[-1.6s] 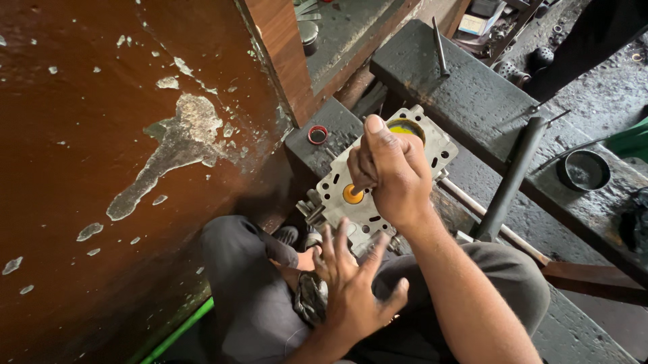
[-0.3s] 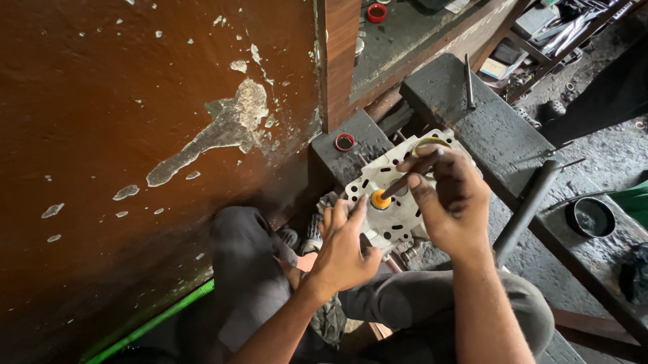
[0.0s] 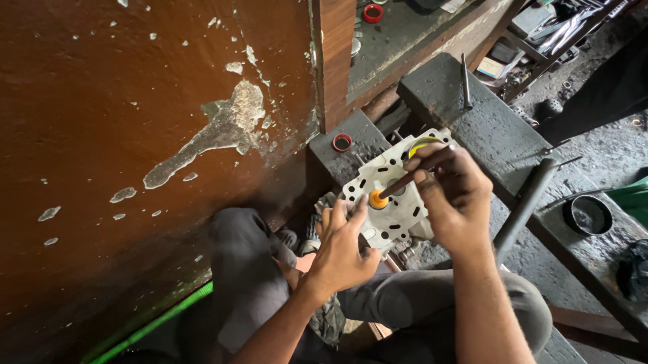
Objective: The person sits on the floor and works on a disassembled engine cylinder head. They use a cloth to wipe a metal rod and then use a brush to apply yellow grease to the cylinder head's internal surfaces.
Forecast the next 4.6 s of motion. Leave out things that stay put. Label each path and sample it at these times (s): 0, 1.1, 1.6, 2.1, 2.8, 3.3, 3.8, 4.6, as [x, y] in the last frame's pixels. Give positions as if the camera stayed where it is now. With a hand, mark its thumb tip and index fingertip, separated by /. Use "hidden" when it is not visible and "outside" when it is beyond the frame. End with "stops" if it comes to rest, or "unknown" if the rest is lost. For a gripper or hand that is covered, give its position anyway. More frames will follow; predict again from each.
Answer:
valve lapping stick with orange suction cup: [410, 177] [382, 185] [381, 186] [404, 189] [387, 189] [406, 198] [403, 186] [397, 192]
left hand: [369, 250]/[362, 195] [335, 296]/[332, 289] [345, 251]/[323, 226] [483, 220]/[441, 124] [442, 227]/[419, 125] [448, 309]/[424, 228] [296, 191]/[288, 167] [496, 231]/[447, 128]
right hand: [416, 175]/[418, 159] [387, 123]/[389, 167] [413, 106]/[392, 160] [476, 132]/[460, 128] [460, 151]/[437, 135] [488, 112]/[471, 93] [450, 144]/[447, 176] [463, 116]/[458, 97]

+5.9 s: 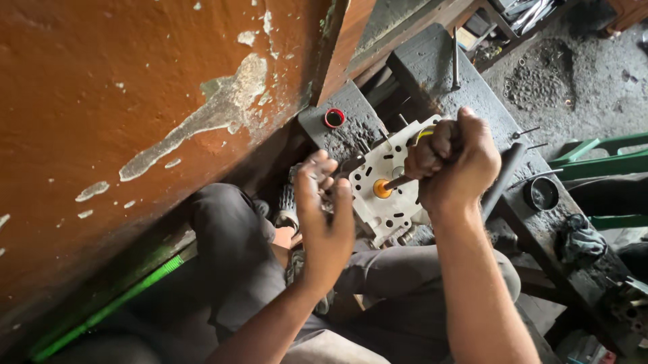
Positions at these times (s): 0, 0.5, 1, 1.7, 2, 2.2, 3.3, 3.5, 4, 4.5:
valve lapping stick with orange suction cup: [409, 177] [419, 177] [400, 191] [405, 190] [418, 187] [416, 186] [450, 196] [443, 201] [411, 177] [417, 181]
left hand: [348, 188]/[337, 167] [442, 201]/[419, 142] [481, 197]/[454, 99] [251, 190]/[244, 180] [233, 189]/[235, 188] stops
right hand: [463, 134]/[448, 169] [490, 114]/[426, 113] [472, 144]/[459, 109] [459, 162]/[444, 190] [496, 153]/[482, 179] [499, 137]/[481, 173] [472, 207]/[470, 195] [450, 181]/[442, 177] [464, 181]/[459, 185] [432, 198]/[454, 170]

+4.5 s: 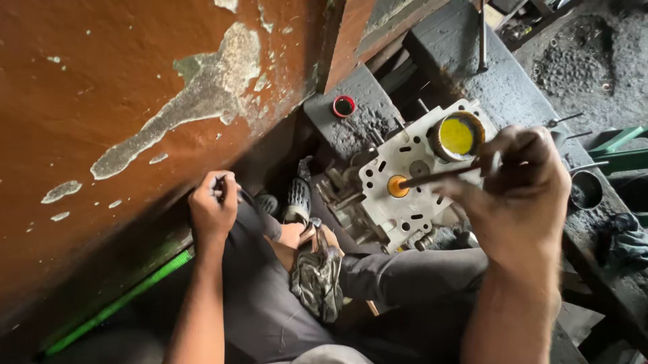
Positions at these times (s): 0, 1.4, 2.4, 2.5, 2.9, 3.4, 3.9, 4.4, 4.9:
valve lapping stick with orange suction cup: [443, 175] [433, 182] [446, 207] [434, 192] [447, 183] [436, 186] [447, 191] [454, 180] [467, 193]
left hand: [230, 177]/[233, 177] [258, 176]/[260, 175] [541, 312]/[481, 185] [532, 215]/[481, 111] [474, 336]/[441, 245] [313, 184]/[315, 158] [557, 281]/[522, 148] [510, 336]/[476, 233] [303, 206]/[299, 198]
right hand: [462, 198]/[492, 162] [522, 143]/[502, 183] [549, 99]/[543, 65] [529, 123]/[513, 94] [592, 102]/[570, 60] [526, 114]/[505, 157] [556, 107]/[537, 70] [617, 75]/[594, 41] [488, 186]/[501, 161]

